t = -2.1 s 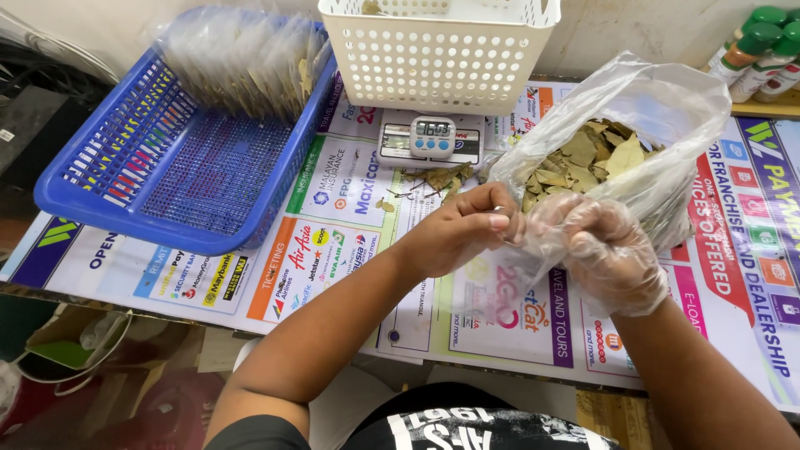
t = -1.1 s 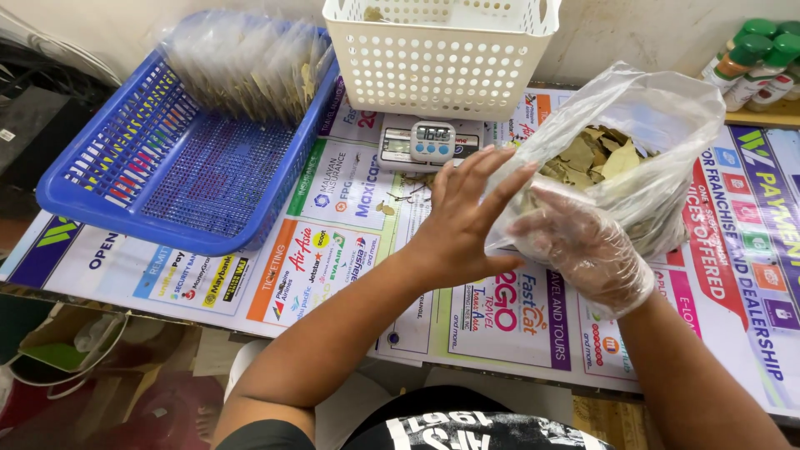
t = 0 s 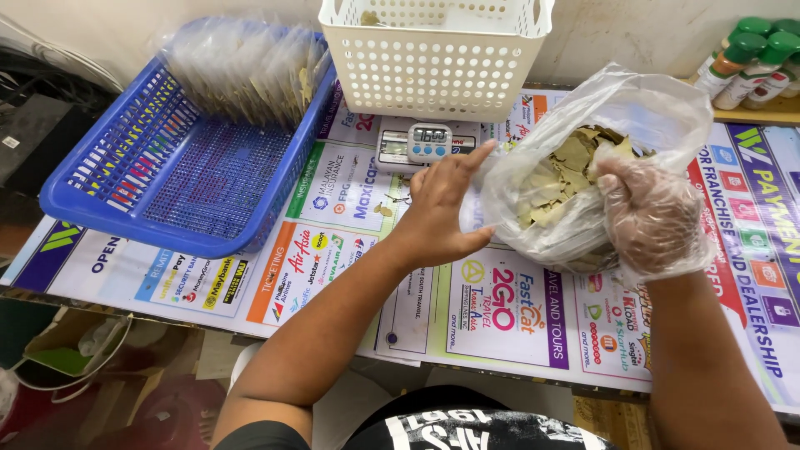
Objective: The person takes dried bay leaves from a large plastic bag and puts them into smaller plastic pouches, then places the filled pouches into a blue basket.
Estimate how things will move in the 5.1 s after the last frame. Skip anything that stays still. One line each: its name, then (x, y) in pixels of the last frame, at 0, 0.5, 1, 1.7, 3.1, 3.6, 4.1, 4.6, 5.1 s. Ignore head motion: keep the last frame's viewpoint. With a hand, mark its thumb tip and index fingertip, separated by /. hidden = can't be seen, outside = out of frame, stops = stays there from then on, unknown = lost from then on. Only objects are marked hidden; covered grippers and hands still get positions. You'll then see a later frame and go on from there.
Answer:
small clear plastic pouch: (506, 194) (491, 177) (484, 168) (499, 189) (531, 231) (524, 201) stops
large plastic bag of bay leaves: (594, 172) (590, 183) (591, 182) (605, 194) (590, 203) (598, 196) stops
handful of dried bay leaves: hidden hidden hidden (576, 193) (586, 184) (622, 171) (641, 163) (603, 174) (567, 192)
left hand: (491, 232)/(491, 147) (495, 224)/(506, 158) (482, 213)/(504, 161) (495, 213)/(528, 174) (509, 263)/(530, 195) (513, 244)/(500, 158) (522, 249)/(500, 163) (525, 246)/(501, 162) (525, 241)/(494, 159)
right hand: (610, 174)/(599, 166) (543, 241)/(562, 172) (544, 223)/(549, 170) (555, 212)/(567, 198) (585, 191)/(588, 174) (633, 164)/(662, 147) (672, 158)/(699, 153) (596, 176)/(605, 157) (590, 179)/(594, 179)

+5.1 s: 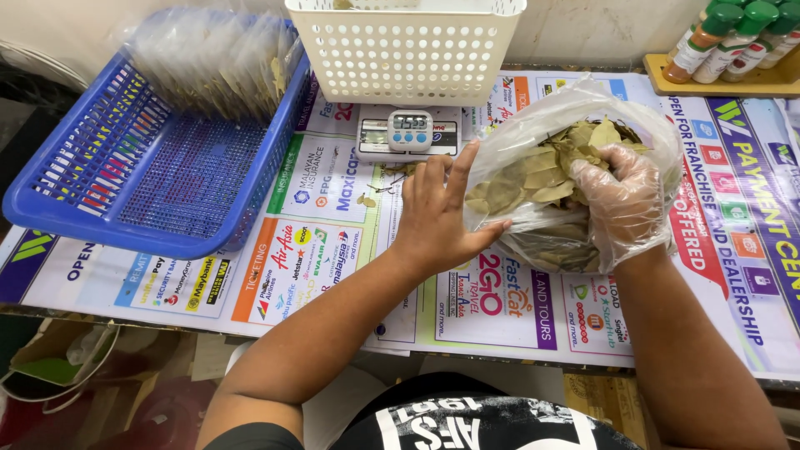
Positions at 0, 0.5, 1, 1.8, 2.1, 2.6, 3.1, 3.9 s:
handful of dried bay leaves: (550, 175) (516, 194) (514, 195) (503, 198) stops
left hand: (509, 227)/(474, 145) (509, 235)/(487, 149) (508, 235)/(483, 152) (511, 238)/(486, 154) (509, 236)/(485, 153) (509, 235)/(482, 153) (508, 240)/(482, 151) (510, 243)/(487, 157)
right hand: (572, 161)/(577, 161) (538, 180)/(547, 153) (574, 165)/(581, 152) (568, 183)/(554, 156) (565, 171)/(572, 147) (613, 152)/(599, 138) (564, 172)/(559, 160) (561, 170)/(562, 159)

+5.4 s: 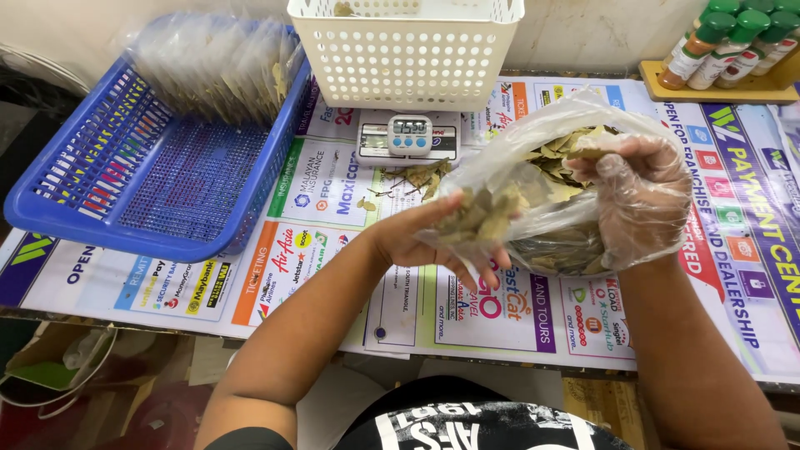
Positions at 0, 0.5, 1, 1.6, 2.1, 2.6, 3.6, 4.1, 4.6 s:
small clear plastic pouch: (488, 215) (502, 233) (526, 230) (512, 219) (523, 220) (519, 208) (514, 215) (515, 216) (514, 223)
handful of dried bay leaves: (479, 219) (490, 239) (514, 236) (504, 223) (511, 224) (509, 209) (505, 220) stops
left hand: (459, 200)/(518, 222) (476, 216)/(515, 268) (437, 181)/(522, 235) (484, 200)/(505, 207) (494, 225)/(519, 214) (482, 205)/(510, 191) (472, 176)/(504, 204) (467, 186)/(494, 210) (491, 206)/(514, 212)
right hand: (604, 160)/(620, 151) (575, 197)/(584, 188) (552, 214)/(539, 199) (525, 226)/(519, 215) (556, 191)/(559, 188) (565, 187)/(575, 198) (520, 212)/(525, 189) (548, 216)/(549, 206) (530, 193)/(525, 188)

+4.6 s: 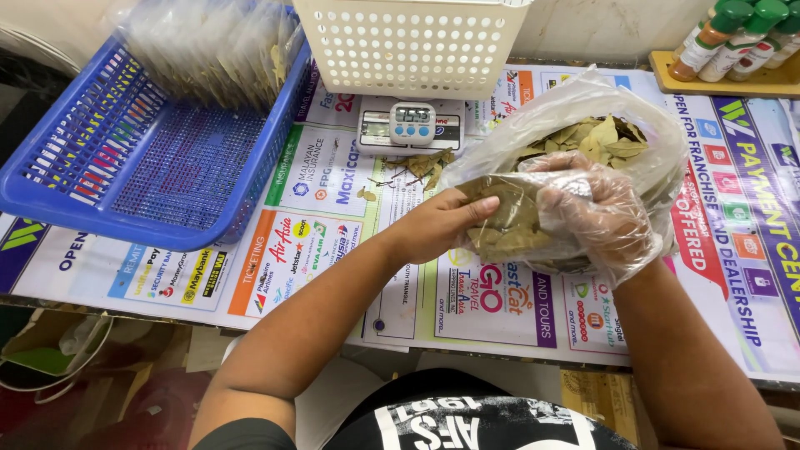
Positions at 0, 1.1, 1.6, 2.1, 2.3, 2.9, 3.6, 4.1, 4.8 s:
small clear plastic pouch: (520, 215) (513, 202) (518, 213) (516, 214) (514, 205) (507, 184) (499, 185) (501, 187) (495, 173)
handful of dried bay leaves: (510, 217) (500, 205) (506, 217) (503, 217) (500, 206) (494, 187) (486, 186) (490, 187) (483, 171)
left hand: (497, 197)/(519, 204) (481, 180)/(498, 204) (500, 179)/(505, 223) (502, 215)/(515, 204) (492, 214)/(516, 196) (480, 180)/(498, 168) (486, 199)/(491, 163) (487, 195)/(491, 161) (470, 171)/(481, 155)
right hand: (537, 184)/(532, 180) (549, 200)/(539, 189) (537, 208)/(535, 197) (530, 210)/(530, 191) (546, 200)/(544, 192) (610, 168)/(559, 184) (550, 207)/(534, 204) (545, 201)/(553, 207) (554, 216)/(541, 192)

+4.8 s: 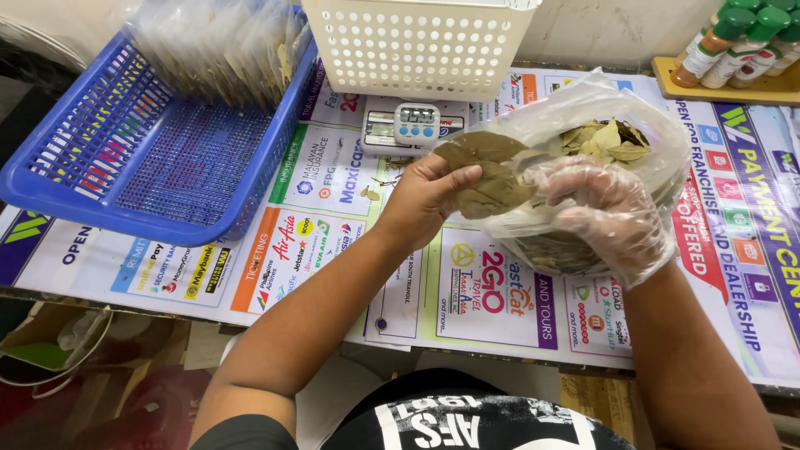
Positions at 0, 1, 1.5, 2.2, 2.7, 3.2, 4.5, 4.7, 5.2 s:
small clear plastic pouch: (500, 175) (510, 210) (371, 109) (227, 35) (254, 57) (265, 58) (235, 60) stops
handful of dried bay leaves: (488, 172) (507, 214) (377, 109) (231, 37) hidden hidden hidden hidden hidden
left hand: (475, 173)/(486, 157) (502, 209)/(509, 186) (339, 98)/(349, 78) (207, 29)/(212, 19) (235, 51)/(260, 43) (242, 74)/(266, 69) (176, 48)/outside (181, 50)/(199, 12) (211, 75)/(188, 41)
right hand: (558, 219)/(545, 195) (540, 206)/(545, 197) (560, 195)/(548, 184) (557, 194)/(550, 185) (554, 193)/(545, 188) (551, 197)/(543, 191) (548, 199)/(539, 191) stops

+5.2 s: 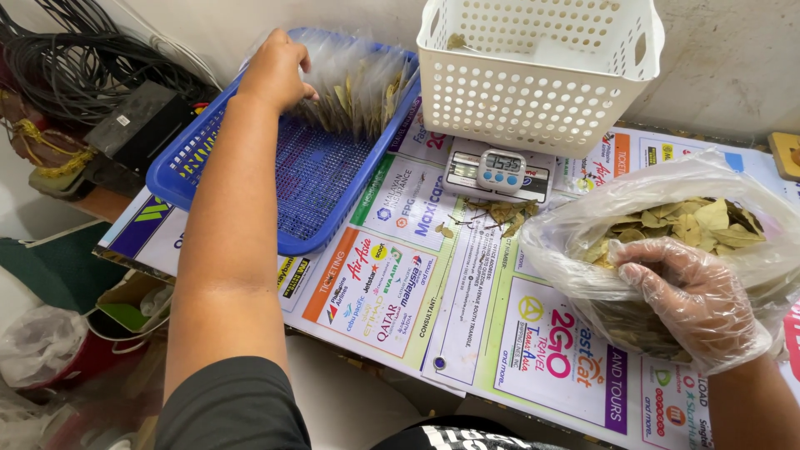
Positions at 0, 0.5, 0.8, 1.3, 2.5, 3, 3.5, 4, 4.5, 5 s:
small clear plastic pouch: hidden hidden hidden hidden hidden hidden (581, 20) (560, 195) (579, 228) (590, 236)
left hand: (316, 101)/(305, 72) (299, 107)/(272, 82) (325, 142)/(310, 145) (299, 140)/(289, 138) (464, 47)/(449, 38) (557, 56)/(540, 50) (609, 21)/(598, 23) (538, 200)/(538, 204) (544, 221)/(544, 221) (548, 227)/(550, 228)
right hand: (627, 270)/(618, 258) (627, 270)/(617, 258) (624, 268)/(617, 258) (625, 268)/(617, 257) (624, 262)/(624, 249) (624, 261)/(627, 254) (624, 255)/(622, 252) (639, 264)/(641, 239) (619, 272)/(633, 238) (608, 276)/(619, 249)

